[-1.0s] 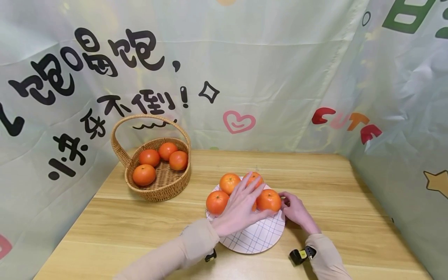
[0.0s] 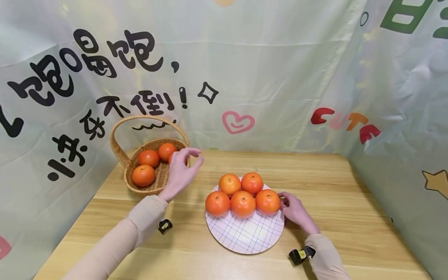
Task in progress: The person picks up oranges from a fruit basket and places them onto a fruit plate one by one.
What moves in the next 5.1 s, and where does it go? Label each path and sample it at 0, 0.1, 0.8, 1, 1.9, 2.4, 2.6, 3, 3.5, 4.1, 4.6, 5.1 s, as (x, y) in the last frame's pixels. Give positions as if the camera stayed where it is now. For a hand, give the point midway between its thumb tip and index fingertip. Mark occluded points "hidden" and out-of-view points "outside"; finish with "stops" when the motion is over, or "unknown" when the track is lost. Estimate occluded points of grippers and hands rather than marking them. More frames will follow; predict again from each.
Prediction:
orange: (177, 161) (177, 161) (177, 161) (177, 161) (176, 165) (174, 168) (173, 169) (173, 170) (173, 165) (171, 161) (173, 158) (176, 157)
left hand: (205, 157) (198, 155) (181, 154) (183, 154) (183, 160) (182, 167) (183, 168) (184, 169) (182, 164) (178, 160) (179, 158) (188, 157)

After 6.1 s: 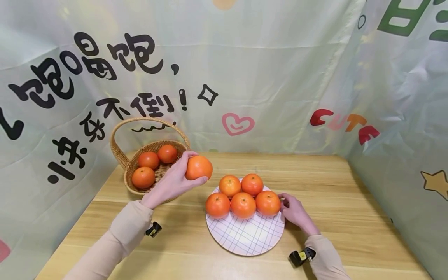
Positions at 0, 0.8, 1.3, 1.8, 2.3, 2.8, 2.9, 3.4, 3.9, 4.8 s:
orange: (199, 169) (216, 190) (221, 200) (224, 207) (225, 212) (226, 216) (227, 217) (231, 224) (232, 227) (231, 228)
left hand: (206, 167) (225, 192) (231, 201) (233, 209) (234, 215) (234, 219) (235, 220) (239, 228) (238, 229) (238, 234)

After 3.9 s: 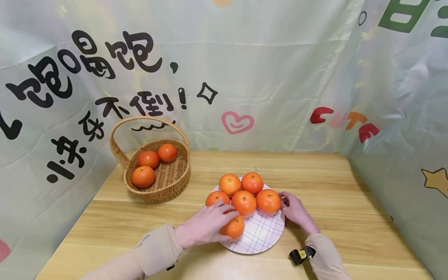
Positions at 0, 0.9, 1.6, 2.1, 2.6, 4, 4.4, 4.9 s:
left hand: (238, 228) (238, 233) (237, 231) (237, 231) (236, 230) (155, 166) (152, 168) (153, 171)

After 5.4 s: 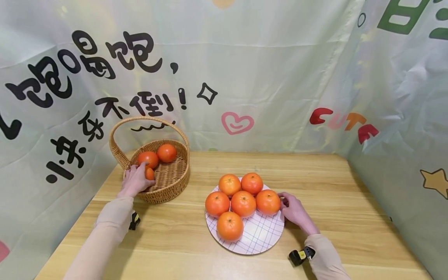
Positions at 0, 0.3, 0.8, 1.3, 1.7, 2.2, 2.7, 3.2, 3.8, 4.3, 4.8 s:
orange: (144, 176) (144, 176) (147, 178) (151, 178) (153, 171) (156, 165) (163, 165) (177, 167) (198, 174) (215, 180) (232, 189)
left hand: (153, 172) (153, 175) (153, 177) (158, 176) (160, 169) (163, 162) (171, 162) (186, 164) (208, 173) (225, 179) (243, 189)

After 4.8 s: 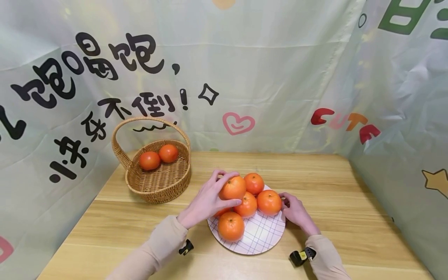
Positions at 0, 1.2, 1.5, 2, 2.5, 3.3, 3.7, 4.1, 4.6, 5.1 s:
orange: (233, 188) (256, 206) (260, 212) (262, 219) (263, 223) stops
left hand: (244, 189) (265, 207) (268, 213) (270, 221) (271, 226) (272, 228) (272, 228) (271, 228) (272, 227) (273, 224)

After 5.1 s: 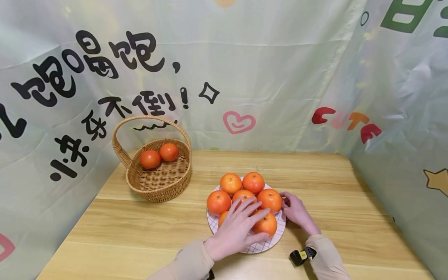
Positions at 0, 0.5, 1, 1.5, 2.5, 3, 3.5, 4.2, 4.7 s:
orange: (169, 152) (169, 152) (169, 152) (169, 152) (170, 152) (170, 153) (170, 153) (169, 154) (170, 163)
left hand: (273, 224) (243, 196) (207, 170) (184, 155) (179, 153) unknown

